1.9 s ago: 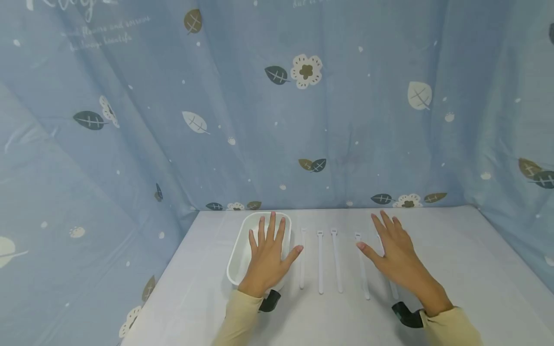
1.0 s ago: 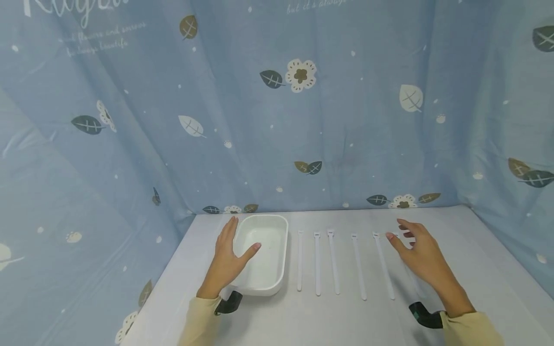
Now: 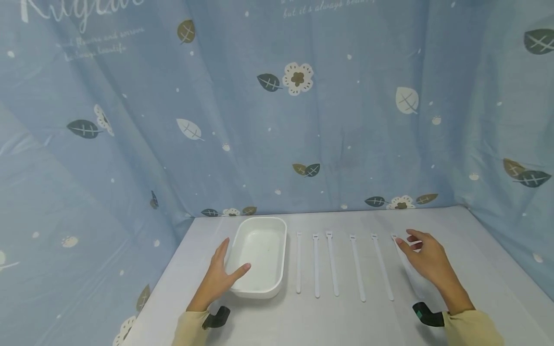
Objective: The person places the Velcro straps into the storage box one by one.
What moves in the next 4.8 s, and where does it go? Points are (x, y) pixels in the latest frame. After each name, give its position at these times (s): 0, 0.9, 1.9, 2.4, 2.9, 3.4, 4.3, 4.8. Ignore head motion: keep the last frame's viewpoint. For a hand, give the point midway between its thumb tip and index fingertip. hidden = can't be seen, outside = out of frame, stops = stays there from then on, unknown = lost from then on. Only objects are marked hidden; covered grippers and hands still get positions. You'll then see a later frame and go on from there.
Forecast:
left hand: (234, 253) (236, 264) (241, 266) (243, 264) unknown
right hand: (404, 238) (405, 245) (405, 253) (406, 259) (409, 263) stops

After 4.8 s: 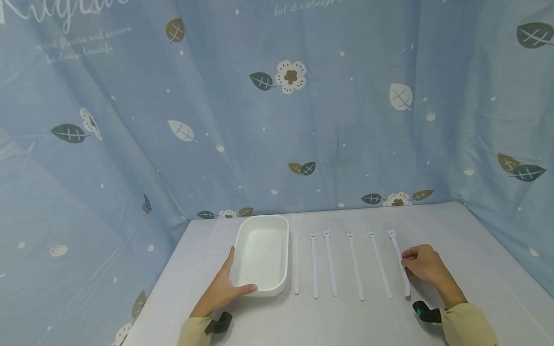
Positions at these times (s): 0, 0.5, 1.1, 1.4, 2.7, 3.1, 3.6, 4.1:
white Velcro strap: (402, 262) (395, 259) (385, 254) (377, 250) (333, 238) (317, 239) (300, 242) (285, 245)
right hand: (405, 262) (399, 258) (388, 253) (380, 248) (334, 236) (317, 237) (300, 241) (283, 244)

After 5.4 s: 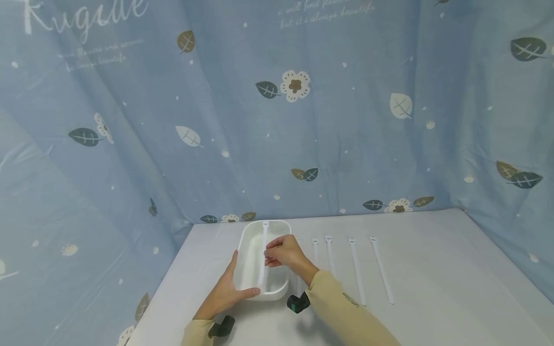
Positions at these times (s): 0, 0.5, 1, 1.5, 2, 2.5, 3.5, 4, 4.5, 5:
white Velcro strap: (264, 256) (258, 256) (255, 257) stops
right hand: (262, 254) (256, 256) (255, 256) (253, 260) (252, 264) (252, 265) (253, 266) (251, 266) (247, 260) (258, 253)

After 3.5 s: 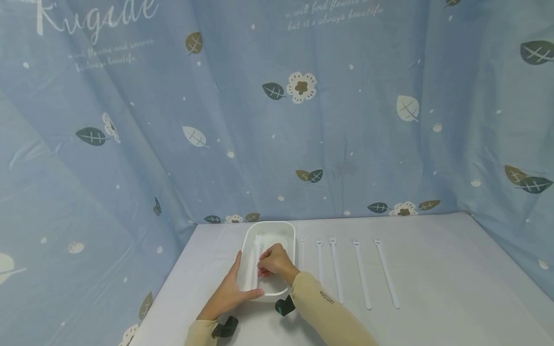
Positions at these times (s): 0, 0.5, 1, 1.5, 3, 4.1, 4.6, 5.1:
right hand: (256, 267) (255, 267) (251, 261) (262, 254) (353, 230) (384, 245) (387, 248) (386, 255)

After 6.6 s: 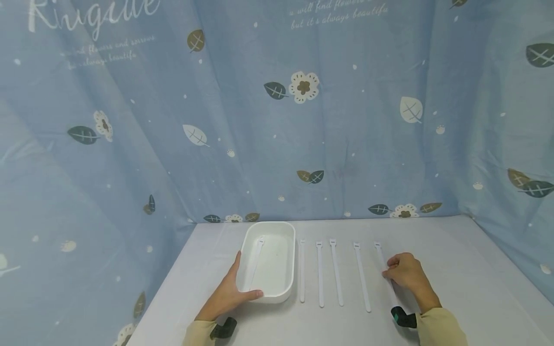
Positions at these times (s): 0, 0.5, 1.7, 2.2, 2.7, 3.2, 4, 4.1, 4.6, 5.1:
white Velcro strap: (387, 274) (387, 274) (390, 273) (390, 274) (388, 270) (385, 263) (376, 258) (374, 257) (360, 251) (344, 246)
right hand: (388, 274) (388, 273) (391, 274) (391, 274) (390, 266) (390, 258) (381, 252) (379, 251) (364, 245) (347, 240)

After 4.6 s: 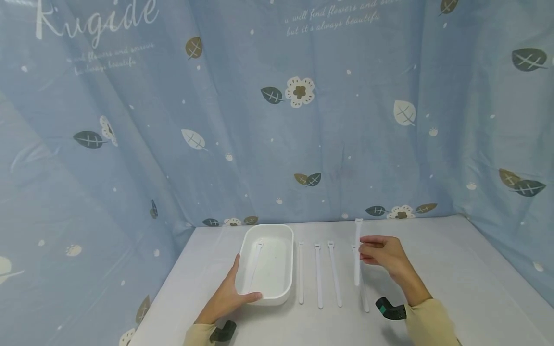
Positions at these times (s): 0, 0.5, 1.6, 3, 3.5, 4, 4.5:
white Velcro strap: (357, 252) (341, 247) (316, 247) (287, 250) (280, 253) (274, 256) (267, 258)
right hand: (361, 246) (344, 241) (318, 241) (288, 245) (280, 248) (273, 251) (267, 252)

